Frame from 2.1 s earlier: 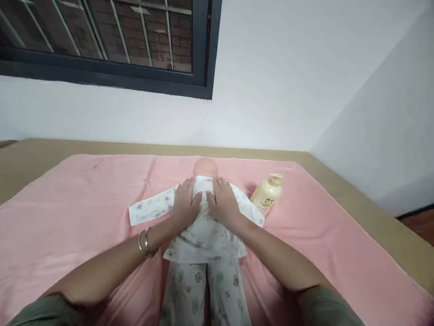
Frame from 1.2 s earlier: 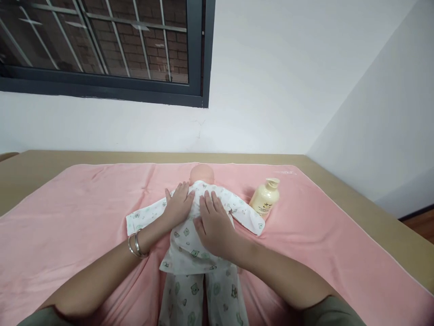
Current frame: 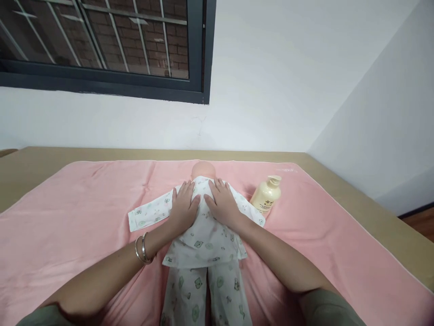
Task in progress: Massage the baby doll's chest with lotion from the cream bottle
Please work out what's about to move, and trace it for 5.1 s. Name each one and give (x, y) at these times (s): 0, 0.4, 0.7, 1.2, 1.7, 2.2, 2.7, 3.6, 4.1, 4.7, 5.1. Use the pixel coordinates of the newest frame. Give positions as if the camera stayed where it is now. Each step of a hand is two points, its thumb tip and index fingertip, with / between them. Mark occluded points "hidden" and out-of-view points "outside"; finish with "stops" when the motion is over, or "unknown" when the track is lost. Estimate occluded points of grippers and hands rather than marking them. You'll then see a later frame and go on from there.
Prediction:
left hand: (196, 195)/(195, 182) (196, 192)/(197, 181) (194, 191)/(195, 181) (195, 189)/(196, 179) (194, 187)/(194, 178) (198, 195)/(198, 182) (198, 194)/(198, 182) (192, 194)/(195, 182) (190, 196)/(191, 181) (192, 192)/(190, 178) (246, 170)/(259, 177)
right hand: (206, 196)/(208, 183) (208, 188)/(210, 178) (194, 215)/(199, 193) (203, 201)/(204, 186) (200, 207)/(201, 190) (204, 200)/(206, 187) (204, 196)/(207, 182) (203, 197)/(205, 180) (200, 208)/(197, 191) (202, 210)/(198, 194) (280, 178)/(271, 179)

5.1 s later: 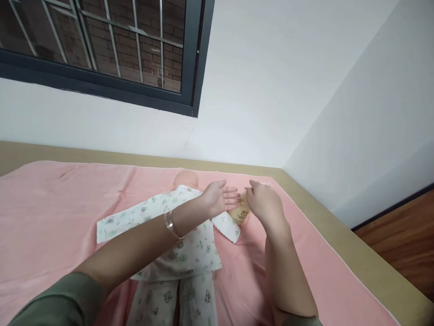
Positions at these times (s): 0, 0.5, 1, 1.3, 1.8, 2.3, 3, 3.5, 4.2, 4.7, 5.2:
left hand: (225, 181)/(236, 188) (232, 191)/(243, 198) unknown
right hand: (253, 190)/(246, 190) (245, 196)/(247, 187) (171, 243)/(167, 209) (182, 227)/(182, 193) (197, 198)/(195, 180) (180, 220)/(171, 207) (177, 220)/(172, 207) (177, 227)/(167, 222) (190, 201)/(191, 191) (191, 199)/(194, 190) (195, 198)/(195, 190)

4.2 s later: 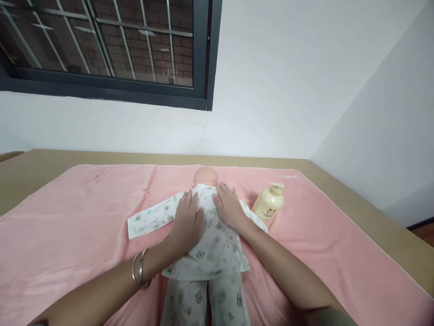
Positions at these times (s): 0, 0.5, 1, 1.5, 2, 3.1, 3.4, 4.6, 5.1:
left hand: (200, 209)/(200, 193) (200, 212)/(202, 196) (201, 216)/(205, 199) (196, 199)/(196, 187) (205, 212)/(207, 195) (198, 206)/(200, 191) stops
right hand: (212, 199)/(212, 189) (213, 197)/(215, 188) (217, 197)/(216, 188) (205, 217)/(207, 195) (216, 194)/(221, 185) (210, 206)/(212, 191) (211, 202)/(213, 189) (207, 206)/(207, 193) (209, 204)/(212, 191)

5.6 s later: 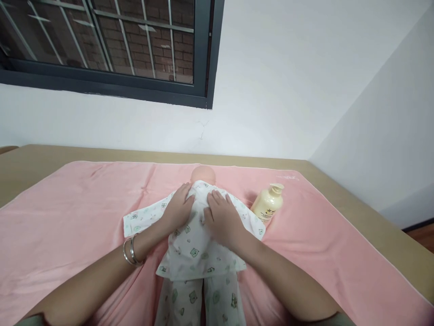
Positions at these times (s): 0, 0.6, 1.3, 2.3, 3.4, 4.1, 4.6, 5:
left hand: (192, 193)/(193, 182) (191, 201)/(191, 187) (188, 202)/(188, 187) (246, 173)/(258, 181) (205, 184)/(232, 191) (209, 194)/(242, 192) (194, 172)/(223, 171) (196, 196)/(197, 183)
right hand: (206, 208)/(207, 194) (202, 208)/(203, 186) (199, 212)/(199, 191) (277, 187)/(271, 185) (178, 273)/(168, 231) (198, 246)/(205, 195) (174, 284)/(186, 216) (205, 201)/(206, 184)

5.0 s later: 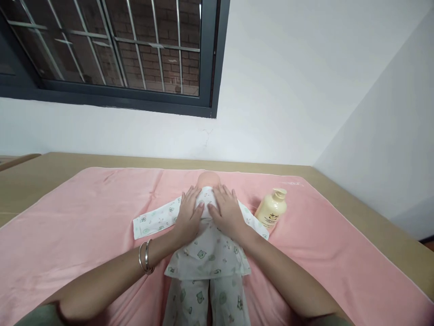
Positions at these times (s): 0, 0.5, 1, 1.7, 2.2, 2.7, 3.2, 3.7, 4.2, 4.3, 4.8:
left hand: (202, 200)/(203, 188) (198, 208)/(199, 195) (195, 209)/(198, 195) (195, 210)/(197, 196) (200, 209)/(200, 195) (203, 209)/(204, 194) (202, 207)/(202, 194) (203, 213)/(202, 196) (202, 208)/(202, 195) (206, 216)/(205, 199) (203, 217)/(204, 201)
right hand: (210, 206)/(210, 189) (205, 211)/(205, 194) (206, 212)/(205, 195) (201, 227)/(201, 207) (208, 207)/(210, 193) (211, 202)/(217, 187) (211, 207)/(215, 195) (211, 206)/(215, 194) (211, 208)/(211, 194) (215, 200)/(216, 188) (216, 200)/(218, 189)

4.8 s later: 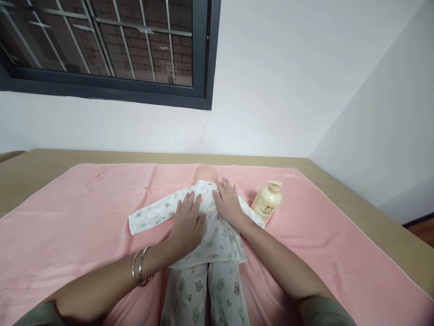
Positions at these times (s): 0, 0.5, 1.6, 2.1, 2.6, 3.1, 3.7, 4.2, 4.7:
left hand: (200, 211)/(201, 195) (199, 203)/(199, 189) (200, 204)/(197, 189) (198, 206)/(197, 190) (199, 213)/(200, 192) (200, 201)/(198, 187) (199, 201)/(199, 189) (197, 200)/(198, 187) (199, 195)/(199, 185)
right hand: (213, 194)/(215, 183) (209, 203)/(210, 187) (208, 205)/(210, 190) (208, 208)/(210, 192) (213, 197)/(215, 185) (209, 202)/(213, 186) unknown

